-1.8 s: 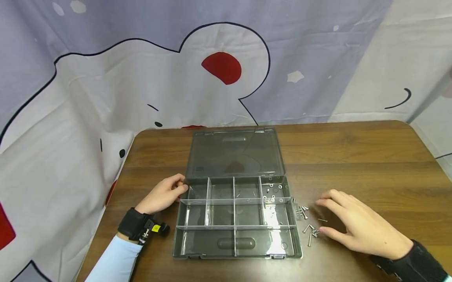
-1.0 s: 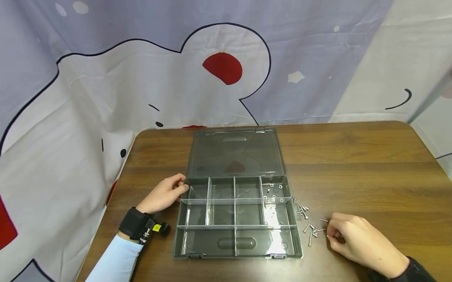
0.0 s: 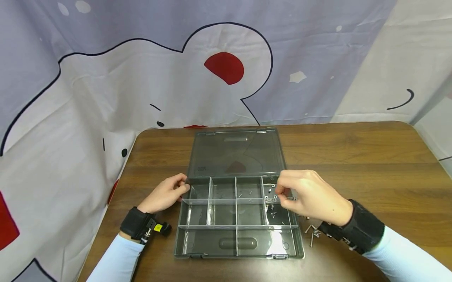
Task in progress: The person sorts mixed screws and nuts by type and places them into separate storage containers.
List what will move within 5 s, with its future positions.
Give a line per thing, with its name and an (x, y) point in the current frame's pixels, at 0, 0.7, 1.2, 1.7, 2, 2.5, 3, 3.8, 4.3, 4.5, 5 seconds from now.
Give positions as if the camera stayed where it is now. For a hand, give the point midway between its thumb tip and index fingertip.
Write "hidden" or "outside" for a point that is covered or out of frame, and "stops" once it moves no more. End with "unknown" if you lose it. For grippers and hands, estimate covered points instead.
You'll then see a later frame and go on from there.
right hand: (278, 195) (256, 176) (244, 186) (276, 196) (297, 212) (317, 238) (316, 236) (307, 227) (309, 229) (304, 228) (308, 230)

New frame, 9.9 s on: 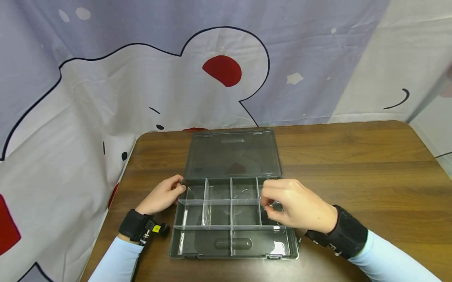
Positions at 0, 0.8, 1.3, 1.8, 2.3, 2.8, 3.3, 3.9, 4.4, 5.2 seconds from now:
long thin silver screw: (264, 207) (247, 208) stops
long thin silver screw: (320, 224) (320, 224) (320, 224) (320, 224) (319, 222) (294, 203) (256, 205) hidden hidden hidden
right hand: (265, 204) (253, 208) (298, 211) (316, 220) (321, 221) (294, 204) (259, 205) (271, 190) (298, 191) (298, 205)

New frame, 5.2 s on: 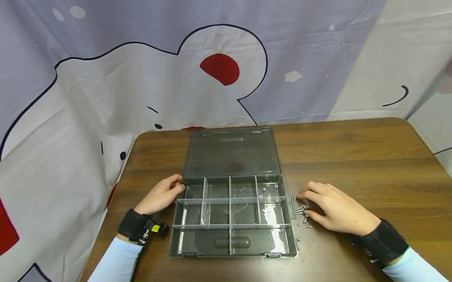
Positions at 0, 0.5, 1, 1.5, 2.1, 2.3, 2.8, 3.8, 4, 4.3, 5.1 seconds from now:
medium silver screw: (295, 200) (295, 200) (298, 201) (299, 202) (271, 193) (267, 203) (266, 220) (221, 195) stops
right hand: (297, 203) (288, 198) (297, 199) (300, 197) (272, 192) (269, 203) (266, 218) (218, 181) (237, 177) (271, 184) (302, 214)

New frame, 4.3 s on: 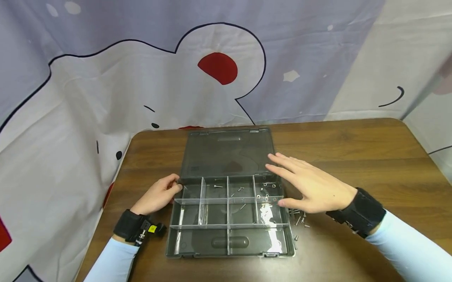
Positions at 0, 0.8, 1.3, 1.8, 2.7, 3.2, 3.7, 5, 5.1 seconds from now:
medium silver screw: (298, 221) (298, 221) (298, 221) (301, 219) (249, 184) (215, 176) (219, 198) stops
right hand: (269, 183) (300, 214) (302, 212) (302, 214) (256, 182) (222, 175) (221, 173) (297, 200) (298, 200)

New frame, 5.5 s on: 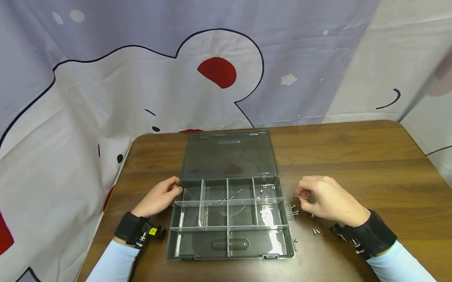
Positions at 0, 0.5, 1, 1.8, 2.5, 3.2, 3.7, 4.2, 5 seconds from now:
long silver bolt: (300, 197) (284, 224) (267, 241) stops
long silver bolt: (295, 214) (295, 214) (295, 214) (295, 214) (296, 211) (302, 209) (300, 207) (284, 229) (270, 244)
right hand: (297, 197) (284, 224) (270, 236) (291, 204) (292, 209) (299, 208) (291, 206) (276, 227) (273, 233)

